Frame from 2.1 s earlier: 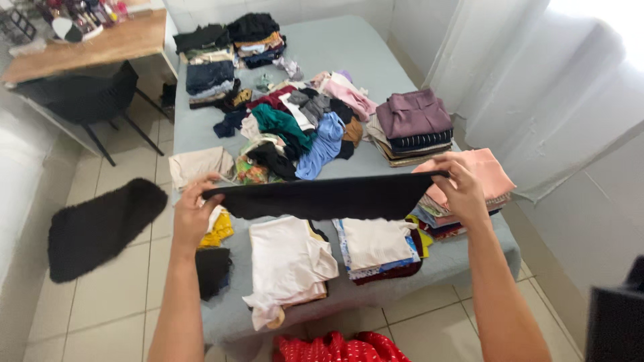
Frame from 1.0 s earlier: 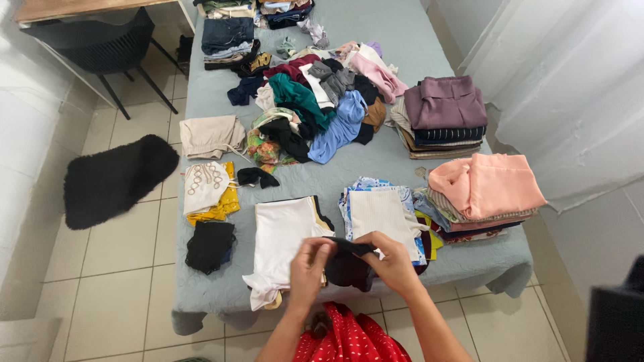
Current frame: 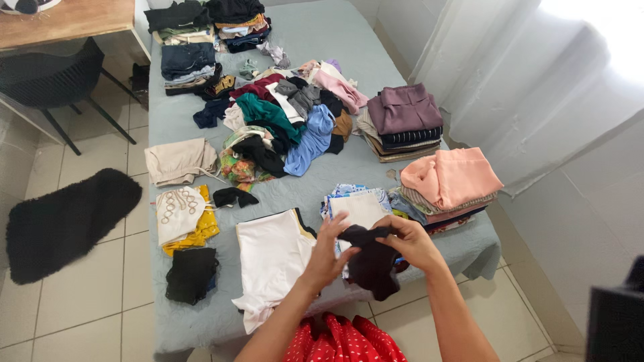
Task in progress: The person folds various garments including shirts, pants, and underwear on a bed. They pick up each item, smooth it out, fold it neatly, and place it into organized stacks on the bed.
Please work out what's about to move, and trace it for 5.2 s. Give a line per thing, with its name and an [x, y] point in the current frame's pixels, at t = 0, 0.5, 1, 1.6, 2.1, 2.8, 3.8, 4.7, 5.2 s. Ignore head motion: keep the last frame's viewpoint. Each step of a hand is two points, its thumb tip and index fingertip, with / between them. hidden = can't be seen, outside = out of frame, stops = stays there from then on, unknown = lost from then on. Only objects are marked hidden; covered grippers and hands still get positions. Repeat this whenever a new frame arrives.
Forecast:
plain black shorts: [372, 260] [377, 235] [388, 224] [365, 230] [357, 226] [387, 232] stops
light blue strappy garment: [311, 139] [311, 139] [311, 139] [311, 139] [311, 139] [306, 128] [330, 187] [259, 266] [180, 263]
left hand: [355, 252]/[348, 228] [333, 231]/[338, 222] [346, 242]/[354, 230] [342, 209]/[338, 208] [331, 200]/[327, 199] [290, 172]/[289, 167] [343, 258]/[343, 254] [257, 288]/[250, 269] [123, 263]/[121, 256]
right hand: [378, 241]/[375, 233] [413, 222]/[413, 213] [419, 222]/[418, 213] [382, 202]/[385, 199] [368, 195]/[372, 193] [363, 198]/[369, 189] [322, 161]/[318, 157] [282, 232]/[278, 225] [246, 217]/[242, 206]

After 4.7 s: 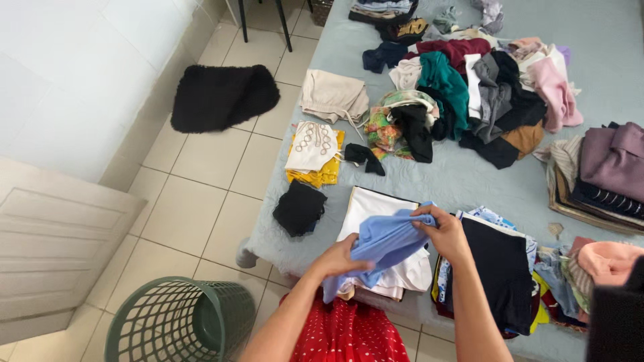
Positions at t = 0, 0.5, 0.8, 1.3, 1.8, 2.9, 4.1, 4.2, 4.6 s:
light blue strappy garment: [382, 244] [335, 214] [299, 174] [267, 157] [234, 110] [213, 20] outside outside outside
left hand: [367, 259]/[363, 238] [284, 187]/[284, 180] [239, 175]/[245, 165] [263, 147]/[272, 127] [202, 101]/[205, 97] outside outside outside outside
right hand: [414, 225]/[413, 216] [396, 198]/[396, 186] [369, 168]/[370, 159] [277, 126]/[284, 111] [268, 66]/[277, 58] [276, 47]/[271, 28] [269, 2]/[271, 3] outside outside

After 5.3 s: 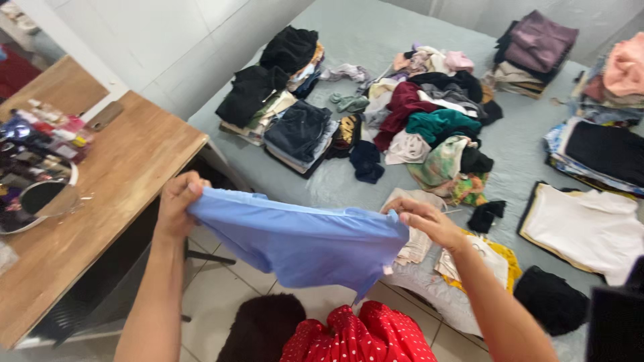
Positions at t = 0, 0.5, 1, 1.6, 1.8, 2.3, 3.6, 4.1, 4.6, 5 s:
light blue strappy garment: [302, 239] [324, 222] [345, 241] [341, 239] [345, 223] [333, 197] [339, 201] [343, 191] [345, 210] [337, 217]
left hand: [201, 187]/[199, 197] [241, 206]/[238, 190] [288, 217]/[289, 219] [333, 242]/[337, 209] [318, 226]/[321, 205] [311, 176]/[320, 171] [289, 242]/[303, 243] [315, 203]/[317, 193] [306, 226]/[300, 227] [296, 225]/[293, 230]
right hand: [397, 222]/[389, 219] [420, 213]/[427, 201] [395, 210]/[398, 203] [356, 228]/[358, 214] [373, 218]/[376, 202] [376, 186]/[370, 174] [327, 264]/[327, 252] [350, 217]/[363, 212] [340, 241]/[347, 252] [337, 251]/[340, 257]

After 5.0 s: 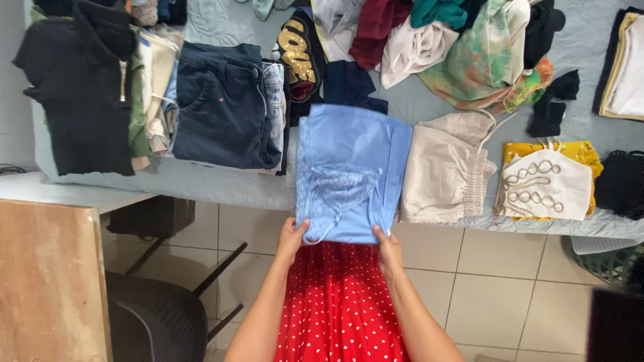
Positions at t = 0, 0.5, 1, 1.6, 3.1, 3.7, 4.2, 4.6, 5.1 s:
light blue strappy garment: [350, 174] [350, 154] [346, 146] [355, 146] stops
small navy garment: [350, 86] [350, 86] [350, 86] [372, 56] outside stops
black LOVE MUSIC top: [300, 60] [300, 60] [300, 60] [300, 60] [362, 67] outside outside [467, 1] [397, 55]
left hand: [307, 221]/[304, 220] [299, 160]/[304, 165] [329, 144]/[322, 131] [354, 140]/[349, 122] [339, 77]/[356, 11] [475, 102]/[468, 38] outside outside [338, 35]/[282, 4]
right hand: [376, 227]/[378, 224] [391, 177]/[383, 181] [379, 131]/[382, 127] [388, 69]/[393, 53] [384, 53]/[378, 13] outside outside outside [492, 39]/[514, 47]

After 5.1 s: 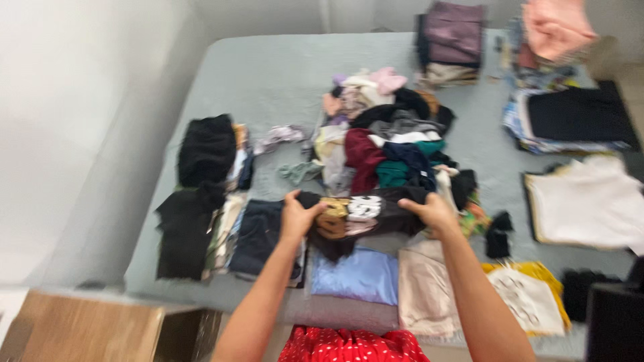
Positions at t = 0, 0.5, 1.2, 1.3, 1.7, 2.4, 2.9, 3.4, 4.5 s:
black LOVE MUSIC top: [360, 215] [312, 216] [188, 238] [181, 235] [165, 244] [165, 243] [176, 246] [179, 245] [196, 228]
maroon shorts: [362, 156] [362, 156] [362, 156] [362, 156] [362, 156] [362, 156] [362, 156] [362, 156] [347, 154]
left hand: [322, 206]/[295, 194] [271, 229]/[260, 218] [146, 277]/[133, 281] [139, 276]/[129, 280] [130, 274]/[130, 280] [117, 245]/[117, 234] [146, 213]/[140, 206] [149, 202]/[147, 202] [340, 216]/[322, 186]
right hand: [405, 207]/[423, 210] [352, 208]/[342, 189] [210, 179]/[204, 175] [192, 173]/[187, 172] [135, 182]/[132, 179] [162, 252]/[176, 239] [181, 252]/[193, 242] [185, 209]/[182, 197] [358, 181]/[355, 172]

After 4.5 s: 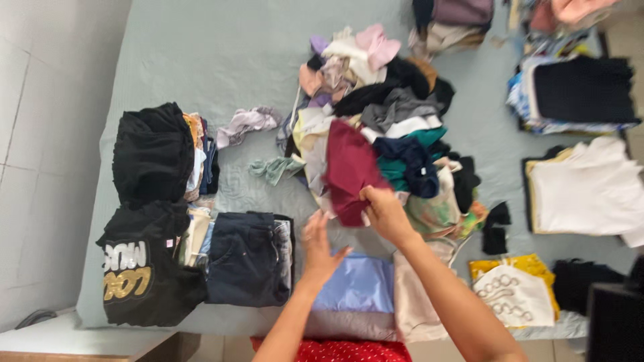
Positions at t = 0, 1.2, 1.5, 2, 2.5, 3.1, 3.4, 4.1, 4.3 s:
maroon shorts: [351, 173] [374, 312] [424, 349] [466, 351] [587, 307] [551, 296] [535, 277] outside [637, 241]
left hand: [351, 248]/[326, 214] [354, 265]/[363, 262] [380, 327]/[381, 300] [477, 348]/[463, 318] [525, 314]/[511, 297] [433, 271]/[422, 263] [453, 247]/[443, 244] outside [603, 251]/[607, 236]
right hand: [369, 207]/[365, 197] [436, 334]/[393, 301] [412, 346]/[418, 326] outside/[565, 334] outside outside outside outside outside

